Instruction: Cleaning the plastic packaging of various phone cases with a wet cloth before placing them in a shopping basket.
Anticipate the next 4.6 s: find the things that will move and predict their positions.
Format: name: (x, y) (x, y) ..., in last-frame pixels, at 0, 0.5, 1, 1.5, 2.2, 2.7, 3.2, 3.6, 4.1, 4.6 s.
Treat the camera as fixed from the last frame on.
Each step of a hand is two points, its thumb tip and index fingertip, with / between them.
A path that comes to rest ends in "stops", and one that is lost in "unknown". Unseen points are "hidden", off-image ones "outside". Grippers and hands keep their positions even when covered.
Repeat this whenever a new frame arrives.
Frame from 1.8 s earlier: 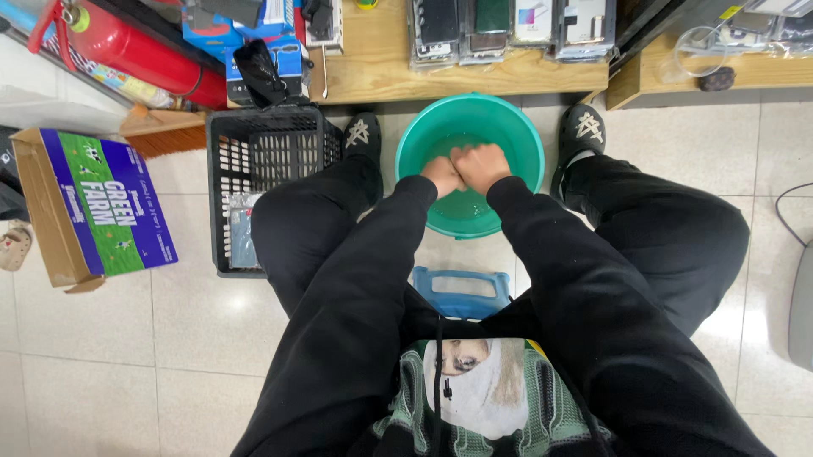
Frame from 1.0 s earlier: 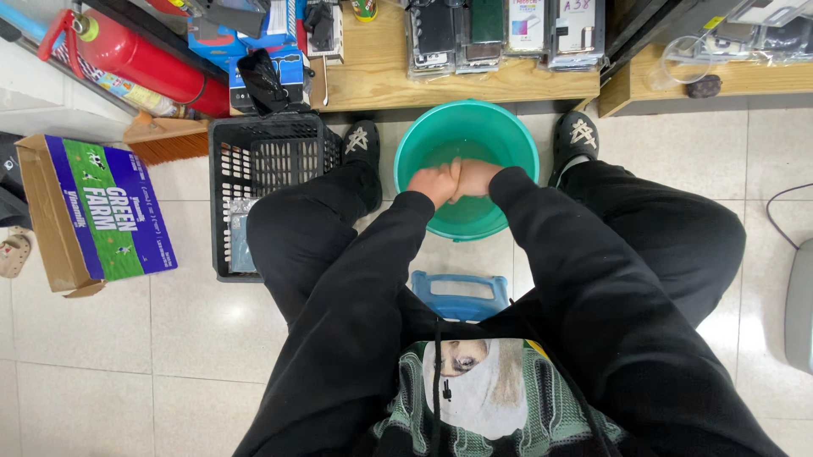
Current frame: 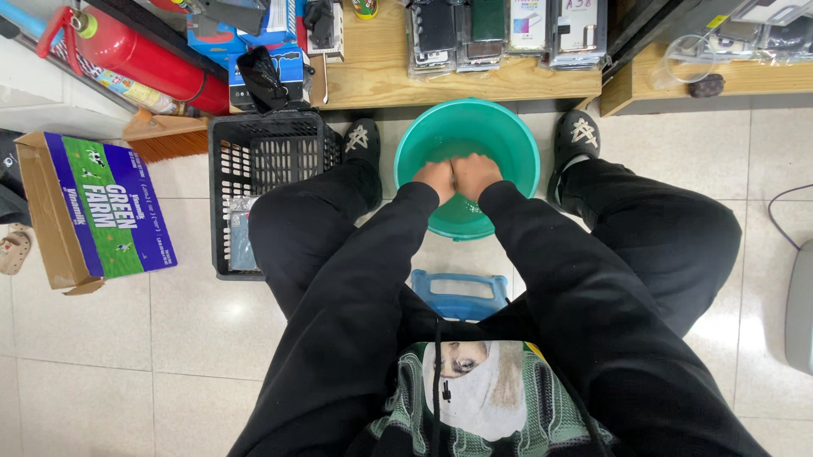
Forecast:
gray cleaning cloth: (453, 176) hidden hidden hidden (455, 176) (457, 169) (459, 163) (461, 157) (467, 146) (469, 147)
left hand: (449, 188)/(451, 182) (465, 176)/(476, 161) (447, 185)/(447, 189) (457, 194)/(455, 192) (451, 186)/(452, 170) (449, 174)/(454, 170) (453, 182)/(454, 186) (457, 183)/(457, 175) (466, 133)/(461, 159) (473, 141)/(471, 152)
right hand: (457, 179)/(462, 178) (458, 209)/(467, 194) (449, 172)/(464, 181) (463, 169)/(466, 172) (456, 185)/(456, 175) (455, 181)/(464, 182) (466, 166)/(469, 173) (467, 156)/(472, 159) (464, 153)/(463, 146) (477, 112)/(464, 136)

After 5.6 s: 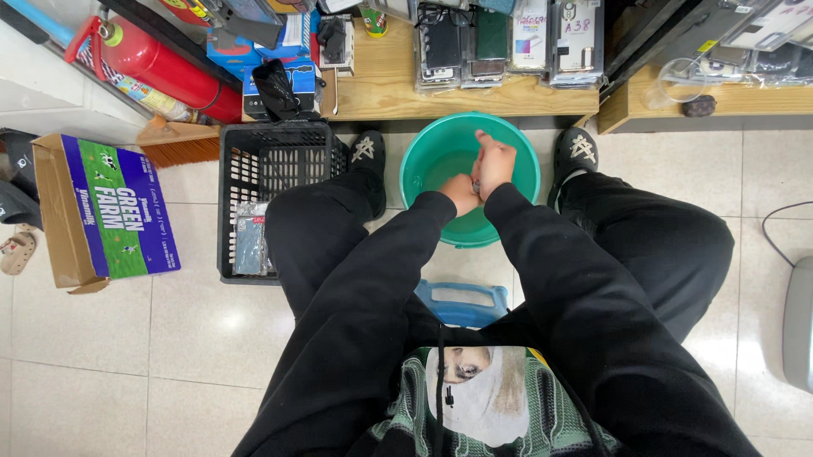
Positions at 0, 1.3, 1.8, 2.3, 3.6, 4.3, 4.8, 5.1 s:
gray cleaning cloth: (476, 185) (468, 167) (481, 186) (488, 163) (432, 98) (480, 144) (479, 123) (472, 113)
left hand: (483, 198)/(479, 197) (472, 183)/(465, 157) (475, 172)/(475, 153) (473, 177)/(476, 164) (452, 119)/(452, 92) (473, 152)/(470, 157) (485, 134)/(501, 122) (489, 133)/(499, 119)
right hand: (479, 132)/(479, 159) (465, 139)/(475, 144) (471, 137)/(475, 138) (480, 120)/(487, 125) (445, 146)/(444, 120) (465, 151)/(470, 162) (479, 114)/(493, 77) (472, 128)/(493, 96)

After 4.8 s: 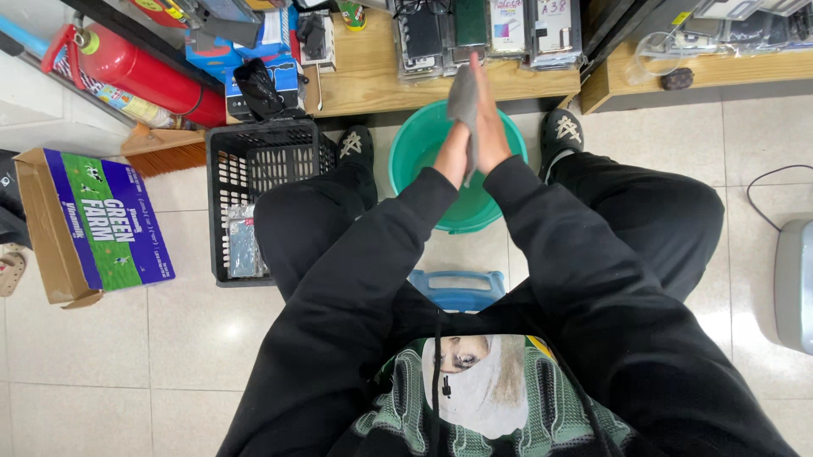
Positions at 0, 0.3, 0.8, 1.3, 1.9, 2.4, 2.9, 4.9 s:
gray cleaning cloth: (464, 104) (456, 95) (450, 98) (433, 125) (470, 102) (424, 86) (395, 42) (397, 72)
left hand: (470, 115)/(486, 103) (474, 114)/(484, 101) (474, 116)/(483, 107) (459, 145)/(454, 146) (474, 131)/(468, 78) (405, 40)/(380, 12) (382, 12)/outside (379, 47)/(357, 0)
right hand: (462, 93)/(474, 56) (457, 109)/(475, 76) (466, 97)/(453, 87) (427, 118)/(425, 120) (488, 96)/(452, 89) (467, 145)/(447, 136) (520, 104)/(523, 126) unknown

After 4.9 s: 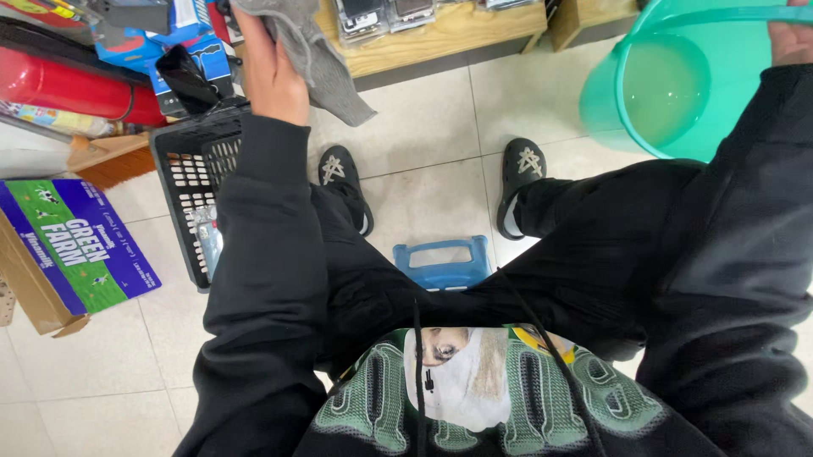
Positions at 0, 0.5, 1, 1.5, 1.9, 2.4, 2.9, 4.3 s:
gray cleaning cloth: (314, 57) (344, 59) (340, 44) (334, 49) (320, 46) (295, 34) (331, 45) outside
green plastic bucket: hidden (704, 108) (685, 91) (678, 84) (683, 72) stops
left hand: (283, 32)/outside (319, 42)/outside (323, 28)/outside (311, 28)/outside (291, 36)/outside (227, 27)/outside outside outside

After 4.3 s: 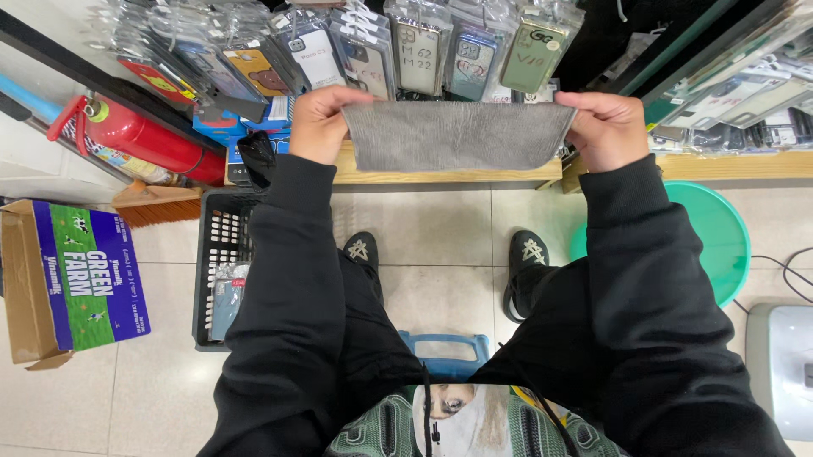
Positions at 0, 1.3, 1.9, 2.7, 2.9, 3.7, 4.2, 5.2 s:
gray cleaning cloth: (457, 135) (454, 127) (461, 137) (465, 203) (427, 201) (475, 192) (436, 183) (447, 127)
left hand: (373, 109)/(371, 97) (369, 105)/(367, 97) (364, 99)/(363, 100) (458, 195)/(450, 183) (441, 177)/(429, 168) (462, 185)/(459, 151) (424, 144)/(417, 141) (372, 114)/(352, 100)
right hand: (559, 110)/(562, 96) (543, 116)/(549, 103) (563, 101)/(568, 92) (456, 184)/(459, 163) (442, 220)/(451, 196) (461, 183)/(467, 174) (465, 201)/(477, 196) (542, 127)/(543, 102)

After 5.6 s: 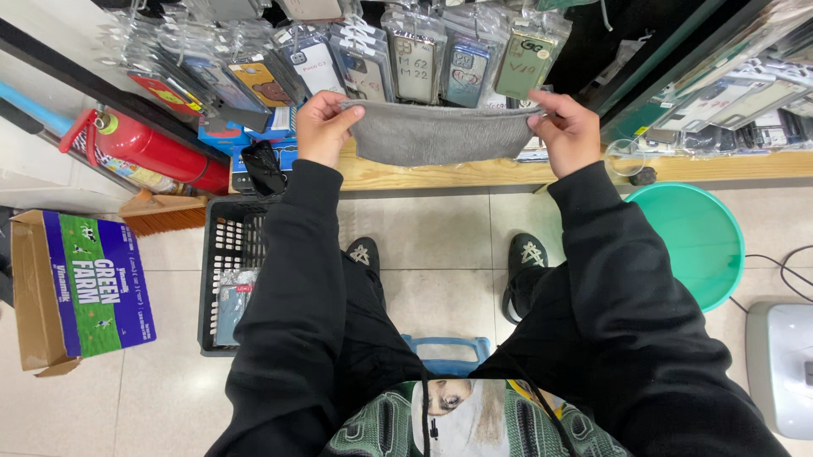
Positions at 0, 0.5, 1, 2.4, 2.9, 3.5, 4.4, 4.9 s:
gray cleaning cloth: (442, 132) (444, 122) (446, 130) (457, 173) (438, 173) (418, 170) (449, 190) (461, 188)
left hand: (363, 109)/(349, 104) (370, 108)/(357, 97) (363, 115)/(352, 102) (455, 164)/(447, 154) (444, 160)/(439, 149) (419, 156)/(420, 146) (415, 180)/(423, 158) (456, 207)/(438, 173)
right hand: (531, 118)/(533, 94) (537, 113)/(543, 100) (543, 111)/(553, 93) (457, 167)/(467, 138) (459, 170)/(462, 137) (450, 180)/(457, 163) (463, 174)/(464, 142) (461, 178)/(457, 148)

